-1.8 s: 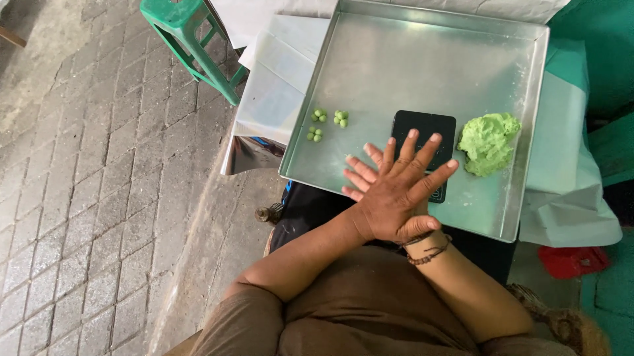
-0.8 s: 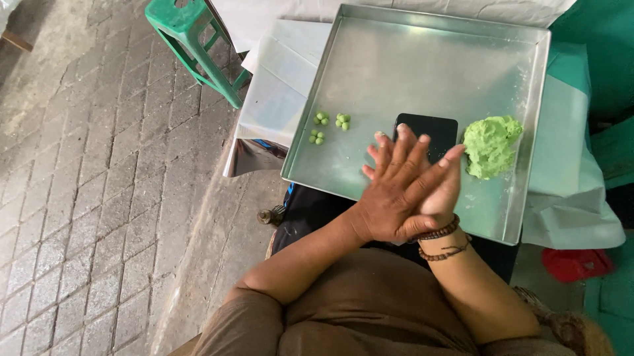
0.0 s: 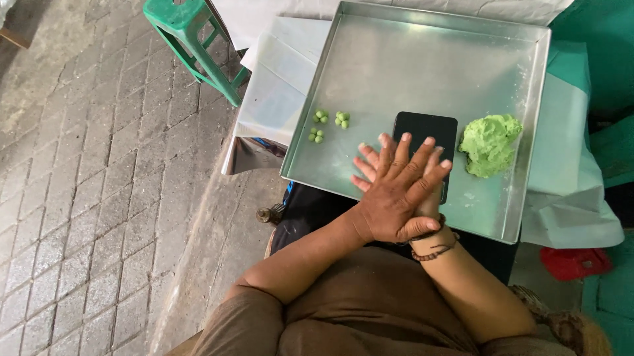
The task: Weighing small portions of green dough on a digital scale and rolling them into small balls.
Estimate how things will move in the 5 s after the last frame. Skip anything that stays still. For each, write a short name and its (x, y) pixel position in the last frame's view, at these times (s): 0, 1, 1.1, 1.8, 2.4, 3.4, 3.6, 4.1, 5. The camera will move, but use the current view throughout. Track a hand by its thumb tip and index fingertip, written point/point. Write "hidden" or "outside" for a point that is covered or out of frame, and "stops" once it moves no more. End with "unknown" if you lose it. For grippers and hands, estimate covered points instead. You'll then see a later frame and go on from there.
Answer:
left hand: (440, 226)/(446, 161) (432, 210)/(434, 147) (447, 233)/(455, 163) (438, 223)/(442, 154) (433, 215)/(439, 148) (442, 227)/(451, 158) (427, 209)/(430, 143) (439, 226)/(443, 156) (435, 215)/(438, 150)
right hand: (454, 149)/(394, 126) (446, 155)/(387, 131) (443, 155)/(384, 130) (435, 153)/(384, 127) (442, 145)/(378, 129) (452, 144)/(393, 123) (455, 146)/(391, 126) (461, 142)/(395, 125) (434, 146)/(378, 131)

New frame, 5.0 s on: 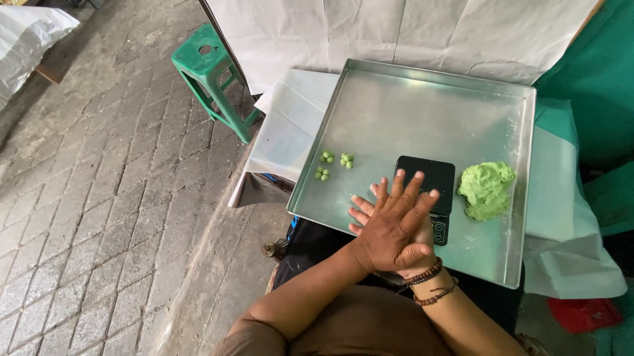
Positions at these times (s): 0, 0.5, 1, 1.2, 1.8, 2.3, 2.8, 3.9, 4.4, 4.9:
left hand: (434, 254)/(435, 193) (428, 250)/(427, 191) (437, 266)/(440, 202) (428, 249)/(428, 189) (435, 268)/(441, 204) (432, 259)/(436, 194) (429, 255)/(430, 192) (427, 251)/(427, 190) (438, 266)/(442, 203) (434, 256)/(438, 194)
right hand: (431, 188)/(380, 172) (445, 191)/(389, 171) (441, 189)/(388, 174) (449, 192)/(388, 172) (442, 186)/(383, 175) (437, 188)/(380, 174) (446, 192)/(388, 173) (446, 191)/(388, 170) (448, 188)/(384, 165) (449, 189)/(393, 169)

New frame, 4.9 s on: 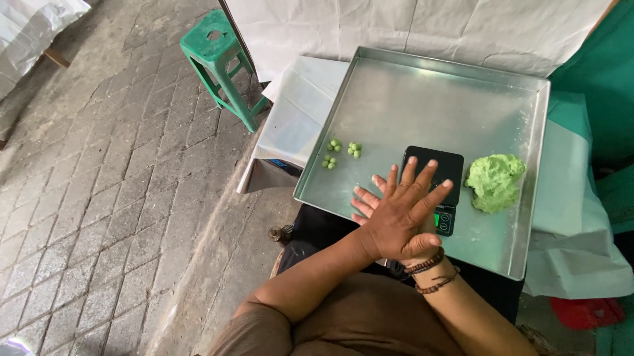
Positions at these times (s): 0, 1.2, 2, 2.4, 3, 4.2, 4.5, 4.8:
left hand: (443, 245)/(449, 183) (436, 234)/(436, 175) (437, 238)/(438, 179) (440, 242)/(442, 181) (436, 233)/(436, 176) (433, 232)/(431, 175) (436, 232)/(435, 174) (439, 239)/(441, 179)
right hand: (461, 178)/(403, 157) (456, 179)/(395, 159) (450, 180)/(395, 158) (456, 176)/(394, 159) (452, 177)/(387, 160) (451, 178)/(393, 158) (453, 175)/(389, 160) (457, 178)/(396, 159)

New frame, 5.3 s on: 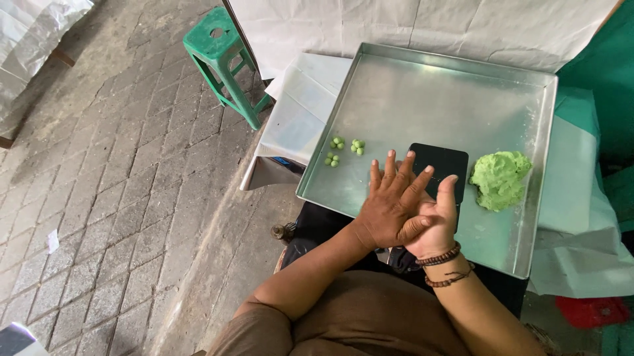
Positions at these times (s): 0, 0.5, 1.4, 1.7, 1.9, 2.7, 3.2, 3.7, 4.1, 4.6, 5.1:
left hand: (435, 227)/(433, 170) (440, 237)/(440, 179) (439, 241)/(442, 180) (438, 241)/(442, 183) (429, 227)/(428, 171) (429, 228)/(428, 172) (436, 243)/(439, 183) (434, 237)/(437, 179) (435, 237)/(437, 180) (429, 230)/(428, 175) (434, 239)/(433, 180)

